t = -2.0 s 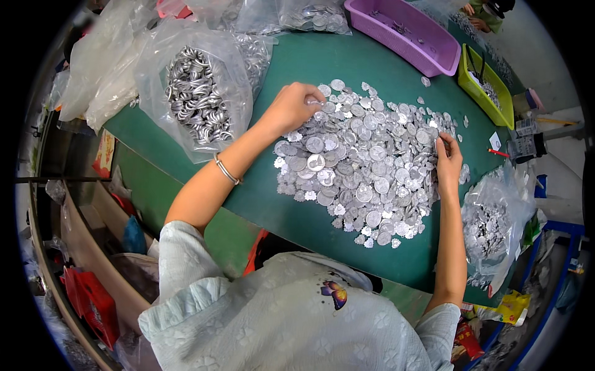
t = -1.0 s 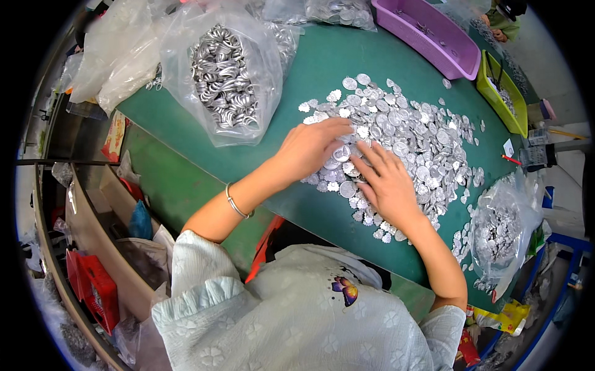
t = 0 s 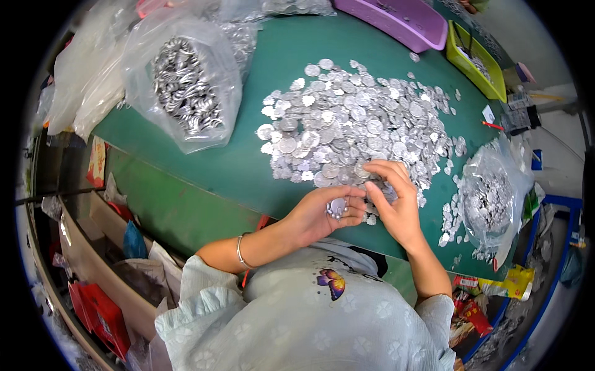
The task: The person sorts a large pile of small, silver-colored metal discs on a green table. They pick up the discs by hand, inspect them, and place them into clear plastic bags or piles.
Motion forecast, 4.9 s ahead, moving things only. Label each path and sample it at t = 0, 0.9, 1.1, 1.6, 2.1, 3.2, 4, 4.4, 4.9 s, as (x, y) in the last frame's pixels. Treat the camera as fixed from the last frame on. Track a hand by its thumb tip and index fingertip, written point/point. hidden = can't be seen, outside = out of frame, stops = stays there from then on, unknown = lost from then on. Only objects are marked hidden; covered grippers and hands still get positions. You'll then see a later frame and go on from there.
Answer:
handful of small silver pieces: hidden hidden (433, 146) (459, 187) (451, 239) (439, 236) (452, 212) (455, 185) (457, 184)
left hand: (345, 182)/(363, 195) (381, 222)/(393, 220) (371, 218)/(383, 216) (365, 213)/(376, 206) (385, 206)/(408, 191) (407, 178)/(424, 160) (388, 133)/(408, 125) (419, 148)/(436, 131) (414, 152)/(431, 138)
right hand: (366, 188)/(366, 171) (427, 142)/(431, 154) (419, 142)/(431, 155) (465, 177)/(464, 172) (461, 220)/(450, 223) (448, 222)/(450, 222) (462, 193)/(453, 192) (460, 160)/(451, 156) (460, 161)/(451, 158)

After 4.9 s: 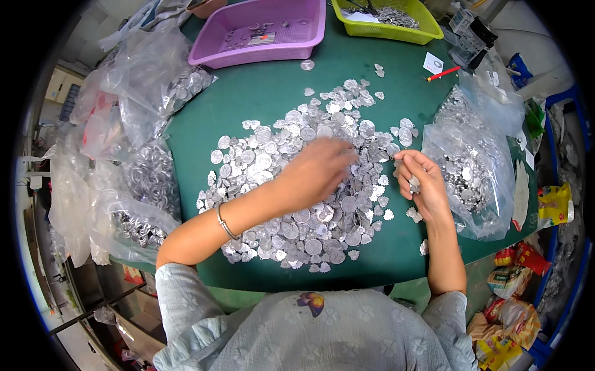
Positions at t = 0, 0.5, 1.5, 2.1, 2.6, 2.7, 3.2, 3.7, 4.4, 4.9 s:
handful of small silver pieces: (414, 185) (469, 179) hidden hidden hidden hidden hidden hidden hidden hidden
stack of round silver discs: hidden hidden hidden (347, 250) (343, 243) (344, 242) (351, 207) (352, 263) (331, 235) (356, 207)
small bunch of round silver discs: hidden hidden hidden hidden hidden hidden (285, 216) (309, 259) (264, 235) (234, 217)
left hand: (344, 179)/(357, 153) (335, 233)/(346, 207) (306, 260)/(311, 245) (295, 245)/(294, 232) (293, 235)/(288, 218) (298, 230)/(296, 215) (284, 221)/(285, 214) (310, 245)/(329, 241) (253, 225)/(245, 213) (227, 215)/(234, 214)
right hand: (406, 156)/(395, 158) (457, 162)/(456, 165) (359, 231)/(356, 212) (343, 255)/(344, 246) (339, 247)/(342, 240) (341, 246)/(344, 233) (335, 205)/(353, 200) (332, 253)/(338, 255) (325, 239)/(335, 236) (347, 185)/(338, 183)

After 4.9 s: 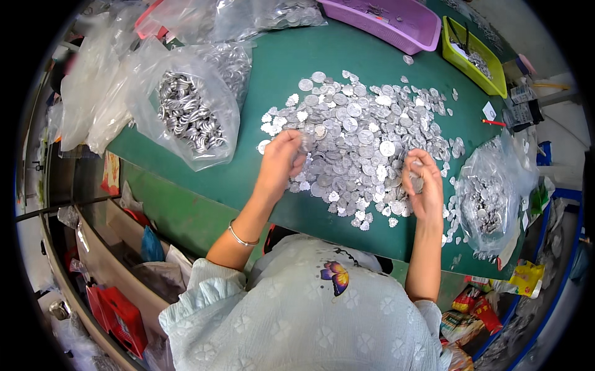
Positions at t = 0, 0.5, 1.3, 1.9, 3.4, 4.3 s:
stack of round silver discs: (416, 182) (400, 155) (352, 145) (361, 162) (358, 157) hidden
small bunch of round silver discs: (304, 144) (301, 151) (296, 163) hidden hidden hidden
left hand: (299, 139)/(304, 142) (294, 155)/(295, 140) (291, 159)/(297, 169) (219, 109)/(215, 100) (259, 145)/(267, 146) (275, 162)/(282, 140)
right hand: (416, 162)/(410, 157) (384, 155)/(395, 155) (345, 138)/(350, 140) (342, 160)/(343, 153) (362, 146)/(361, 149) (305, 146)/(302, 130)

